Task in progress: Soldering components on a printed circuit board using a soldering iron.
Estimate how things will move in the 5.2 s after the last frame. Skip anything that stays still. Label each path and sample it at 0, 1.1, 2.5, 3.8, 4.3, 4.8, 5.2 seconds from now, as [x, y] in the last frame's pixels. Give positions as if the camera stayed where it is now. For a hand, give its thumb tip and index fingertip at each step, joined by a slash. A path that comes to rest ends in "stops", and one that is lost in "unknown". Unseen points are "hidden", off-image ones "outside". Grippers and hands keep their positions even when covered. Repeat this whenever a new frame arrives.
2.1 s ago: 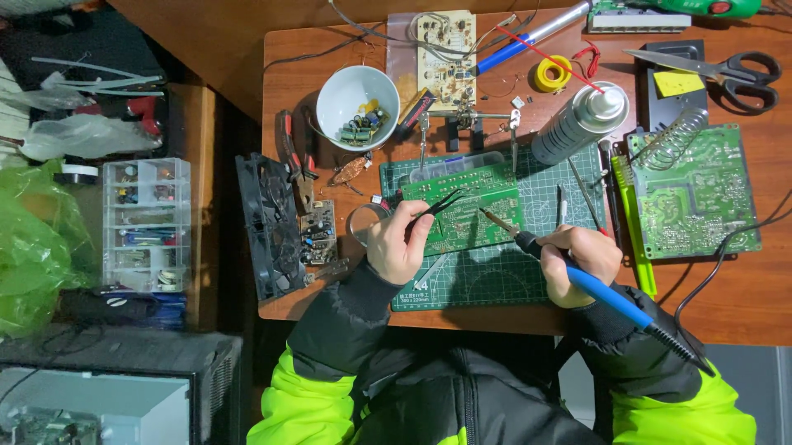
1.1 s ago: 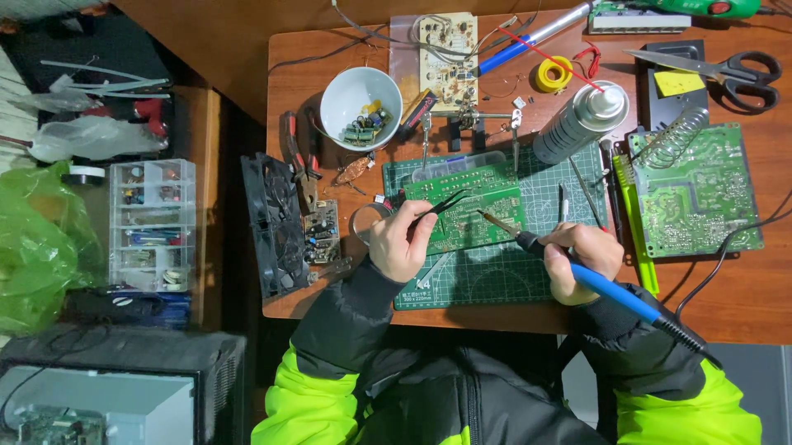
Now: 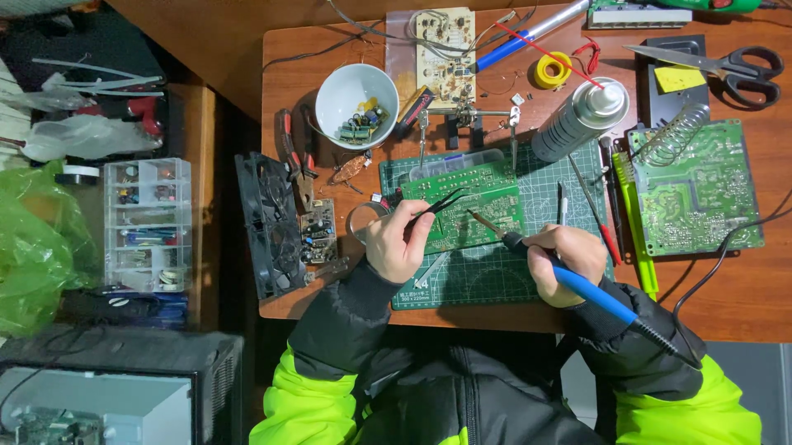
blue-handled soldering iron: [567, 277] [608, 284] [598, 285] [595, 264] [584, 256] stops
black curved tweezers: [437, 205] [464, 256] [471, 254] hidden hidden hidden hidden
left hand: [427, 214]/[430, 212] [460, 257]/[457, 259] [464, 257]/[458, 263] [435, 224]/[429, 229] stops
right hand: [534, 241]/[527, 248] [584, 256]/[572, 252] [568, 251]/[555, 252] [565, 227]/[556, 225] [554, 220]/[543, 223] [553, 227]/[547, 241] [550, 226]/[547, 243]

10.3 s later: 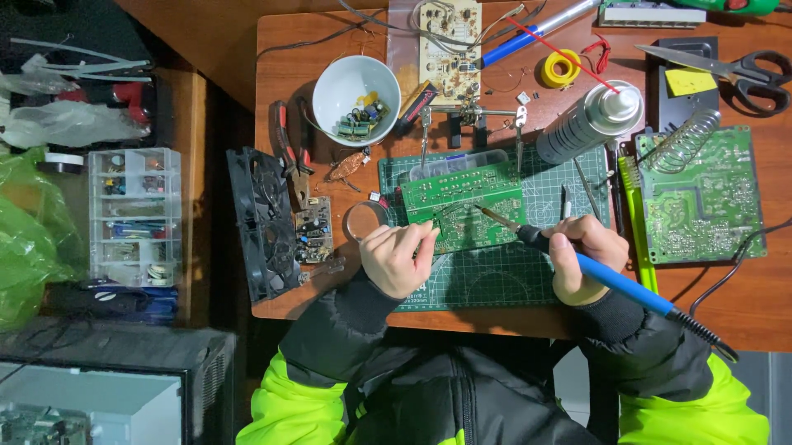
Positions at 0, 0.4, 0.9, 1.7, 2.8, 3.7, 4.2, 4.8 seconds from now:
right hand: [558, 227]/[559, 247] [547, 231]/[544, 245] [548, 227]/[544, 242] [546, 229]/[545, 244] [551, 223]/[542, 237] [547, 225]/[540, 240] [547, 232]/[542, 247] [544, 230]/[544, 251]

